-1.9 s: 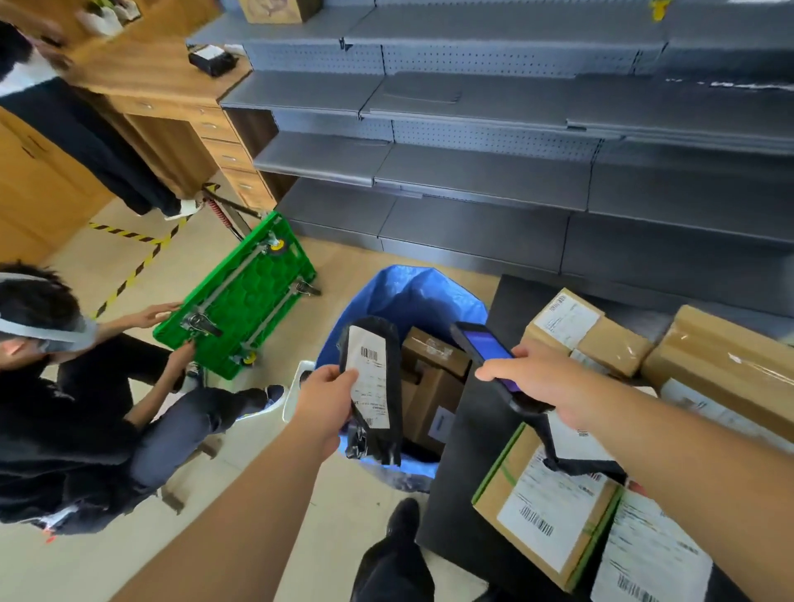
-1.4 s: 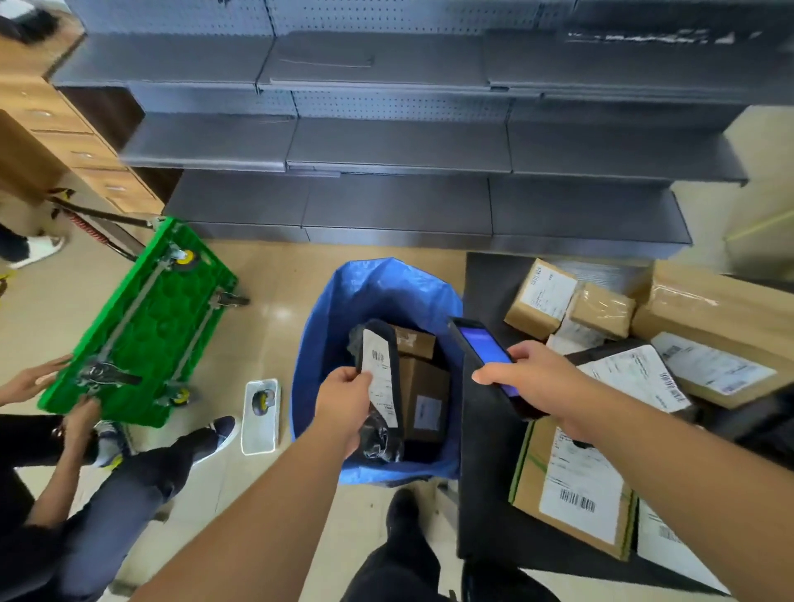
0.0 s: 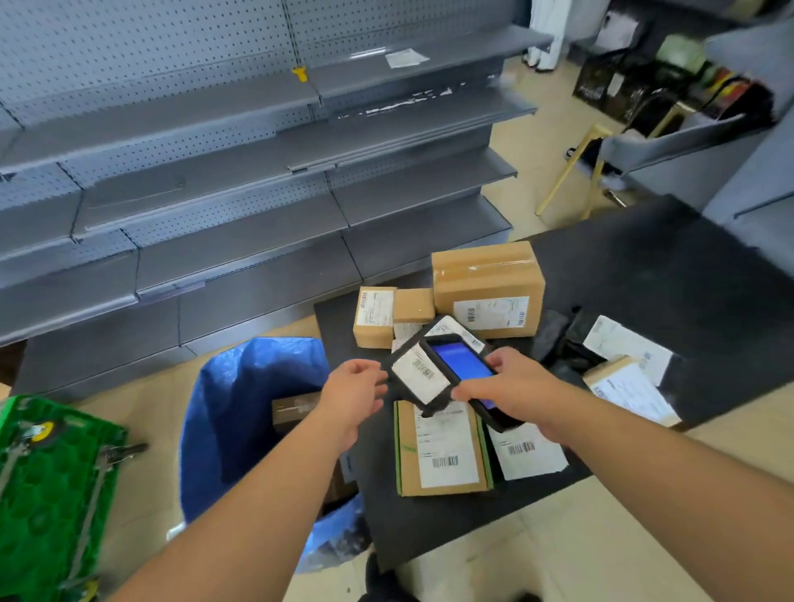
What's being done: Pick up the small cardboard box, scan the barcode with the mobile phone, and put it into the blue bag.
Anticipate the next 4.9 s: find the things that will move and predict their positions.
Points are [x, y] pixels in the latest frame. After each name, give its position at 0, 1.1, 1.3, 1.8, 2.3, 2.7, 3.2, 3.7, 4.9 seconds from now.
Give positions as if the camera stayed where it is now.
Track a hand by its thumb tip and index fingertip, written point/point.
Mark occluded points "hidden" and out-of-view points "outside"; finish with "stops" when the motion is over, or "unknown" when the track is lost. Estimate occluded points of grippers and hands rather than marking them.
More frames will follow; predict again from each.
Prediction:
mobile phone: [469, 375] outside [793, 355] [735, 317] [726, 323] [731, 333] [731, 311] [750, 291] [764, 293]
small cardboard box: [630, 395] [630, 395] [630, 395] [630, 395] [630, 396] [623, 401] [618, 365] [615, 334] [626, 342]
left hand: [378, 370]/[380, 365] [641, 362]/[629, 355] [628, 346]/[625, 341] [622, 355]/[616, 353] [668, 382]/[611, 389] [668, 403]/[604, 398] [660, 364]/[605, 364] [654, 329]/[599, 331] [668, 336]/[607, 338]
right hand: [448, 390]/[478, 365] [786, 388]/outside [772, 362]/[793, 357] [733, 330]/[735, 315] [738, 338]/[722, 319] [741, 349]/[730, 325] [754, 336]/[724, 304] [788, 312]/[747, 276] outside/[757, 273]

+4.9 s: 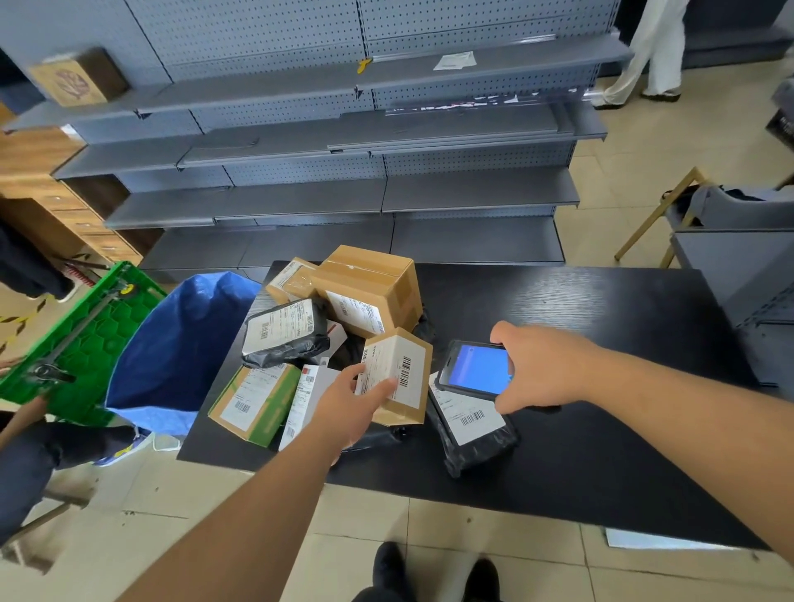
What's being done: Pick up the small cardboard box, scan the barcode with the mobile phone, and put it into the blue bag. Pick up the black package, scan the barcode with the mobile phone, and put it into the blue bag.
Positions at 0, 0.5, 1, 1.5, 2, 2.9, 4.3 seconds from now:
mobile phone: [484, 372] [382, 364] [198, 392] [135, 371] [145, 314] [170, 304] [244, 330]
small cardboard box: [396, 375] [314, 373] [151, 418] [89, 433] [82, 387] [158, 354] hidden
left hand: [393, 377]/[367, 360] [299, 376]/[282, 372] [114, 424]/[114, 429] [48, 435]/[50, 446] [47, 378]/[53, 395] [129, 344]/[129, 349] [211, 314]/[218, 306]
right hand: [500, 404]/[501, 353] [382, 399]/[397, 350] [190, 429]/[220, 367] [127, 400]/[154, 353] [132, 335]/[165, 298] [152, 319]/[187, 297] [223, 351]/[261, 326]

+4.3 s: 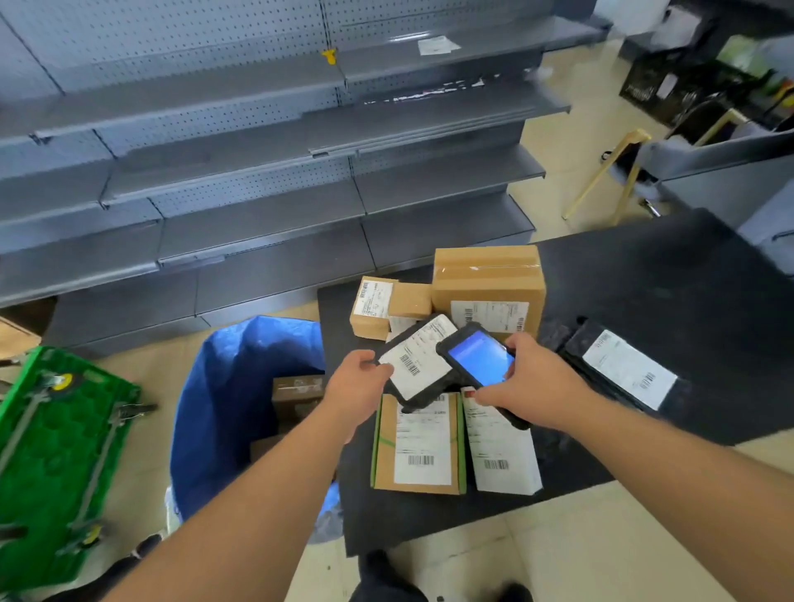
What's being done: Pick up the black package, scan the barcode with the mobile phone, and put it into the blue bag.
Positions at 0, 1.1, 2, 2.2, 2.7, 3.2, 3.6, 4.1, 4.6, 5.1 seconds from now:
mobile phone: [484, 364] [771, 400] [725, 326] [722, 330] [717, 341] [739, 326] [759, 301] [777, 295] [790, 296] [783, 299]
black package with white label: [627, 369] [627, 369] [627, 369] [627, 369] [623, 373] [651, 360] [665, 317] [666, 282] [667, 285] [677, 287]
left hand: [386, 362]/[370, 352] [622, 369]/[598, 364] [629, 374]/[631, 376] [629, 381]/[626, 392] [616, 396]/[609, 410] [620, 382]/[626, 387] [627, 343]/[630, 349] [622, 313]/[629, 320] [615, 318]/[623, 323] [616, 322]/[623, 327]
right hand: [475, 395]/[499, 352] [770, 425]/outside [732, 349]/[737, 317] [730, 353]/[730, 321] [730, 363]/[722, 332] [753, 349]/[748, 317] [777, 326]/[764, 299] outside/[786, 300] outside outside/[792, 308]

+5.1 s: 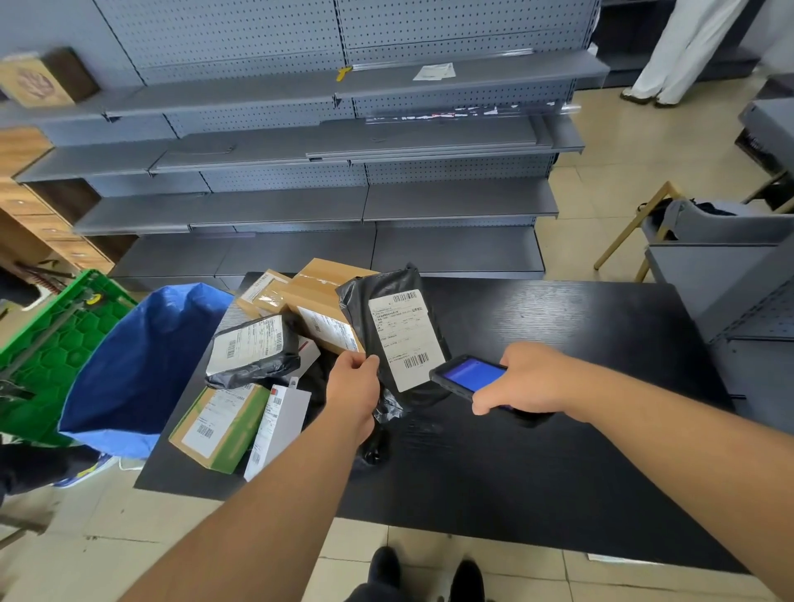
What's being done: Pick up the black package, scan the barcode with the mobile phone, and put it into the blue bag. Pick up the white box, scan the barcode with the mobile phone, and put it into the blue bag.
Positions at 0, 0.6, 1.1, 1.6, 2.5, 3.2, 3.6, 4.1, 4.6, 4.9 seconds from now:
mobile phone: [480, 380] [386, 362] [191, 405] [120, 395] [129, 321] [137, 316] [136, 319] [153, 336] [208, 369] [277, 437]
black package with white label: [403, 339] [303, 367] [78, 444] outside [24, 365] [78, 340] [78, 340] [78, 340] hidden hidden
left hand: [372, 360]/[374, 366] [275, 394]/[282, 398] [76, 472]/[78, 479] outside [38, 394]/[37, 396] [99, 349]/[106, 344] [97, 342]/[106, 339] [121, 341]/[129, 340] [161, 351]/[171, 350] [208, 397]/[215, 393]
right hand: [473, 410]/[501, 394] [366, 392]/[404, 371] [179, 436]/[208, 414] [94, 427]/[147, 394] [113, 341]/[143, 324] [115, 334]/[154, 314] [114, 337]/[154, 314] [132, 355]/[171, 332] [182, 389]/[226, 368] [243, 457]/[310, 440]

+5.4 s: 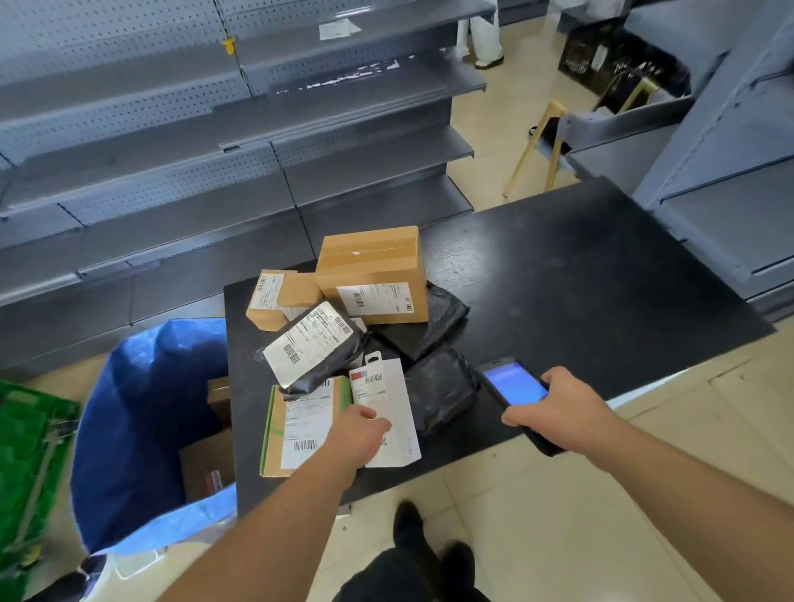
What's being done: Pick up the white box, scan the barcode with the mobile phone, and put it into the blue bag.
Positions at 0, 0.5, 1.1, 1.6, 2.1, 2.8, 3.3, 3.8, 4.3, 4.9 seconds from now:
mobile phone: [519, 393] [473, 363] [494, 337] [511, 332] [490, 320] [479, 318] [475, 327] [478, 336] [414, 346] [278, 436]
white box with hang tab: [385, 412] [385, 413] [400, 406] [417, 401] [424, 385] [372, 329] [367, 329] [370, 338] [313, 389] [170, 512]
left hand: [383, 419]/[374, 414] [380, 412]/[365, 414] [412, 380]/[376, 411] [423, 381]/[389, 405] [422, 375]/[415, 383] [370, 329]/[355, 328] [365, 332]/[353, 327] [368, 343]/[349, 339] [307, 391]/[290, 390] [163, 517]/[152, 518]
right hand: [507, 420]/[541, 392] [462, 385]/[492, 357] [490, 362]/[504, 332] [508, 354]/[520, 326] [489, 345]/[499, 313] [485, 343]/[492, 318] [486, 352]/[491, 325] [489, 362]/[493, 331] [418, 379]/[429, 349] [272, 476]/[297, 416]

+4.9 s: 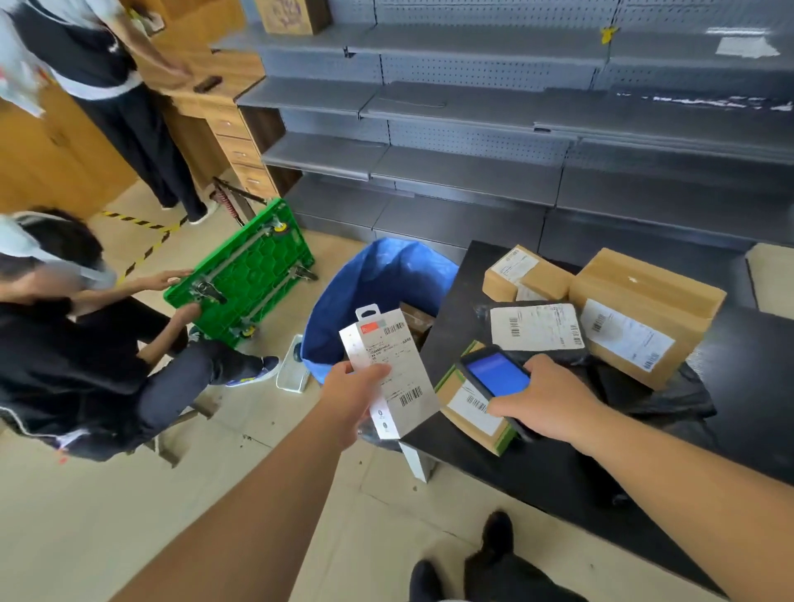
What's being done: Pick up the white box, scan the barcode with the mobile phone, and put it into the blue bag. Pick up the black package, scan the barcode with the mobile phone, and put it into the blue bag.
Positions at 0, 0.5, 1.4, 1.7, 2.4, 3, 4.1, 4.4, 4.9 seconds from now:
mobile phone: [501, 382] [465, 319] [430, 293] [433, 294] [452, 305] [555, 377] outside outside outside
white box with hang tab: [390, 372] [357, 347] [348, 292] [355, 316] [354, 325] hidden hidden hidden hidden
plain black plastic package: [620, 472] [620, 472] [620, 472] [620, 472] [620, 472] [620, 472] [657, 461] [648, 463] [645, 458]
left hand: [384, 372]/[374, 366] [357, 338]/[343, 341] [347, 296]/[339, 291] [349, 298]/[340, 295] [388, 284]/[387, 278] [486, 320]/[485, 308] [686, 450]/[671, 418] [707, 469]/[676, 414] [701, 493]/[673, 413]
right hand: [486, 408]/[519, 379] [462, 337]/[482, 324] [413, 303]/[447, 290] [414, 304]/[450, 293] [433, 313]/[472, 302] [531, 390]/[578, 385] [785, 549]/outside outside outside

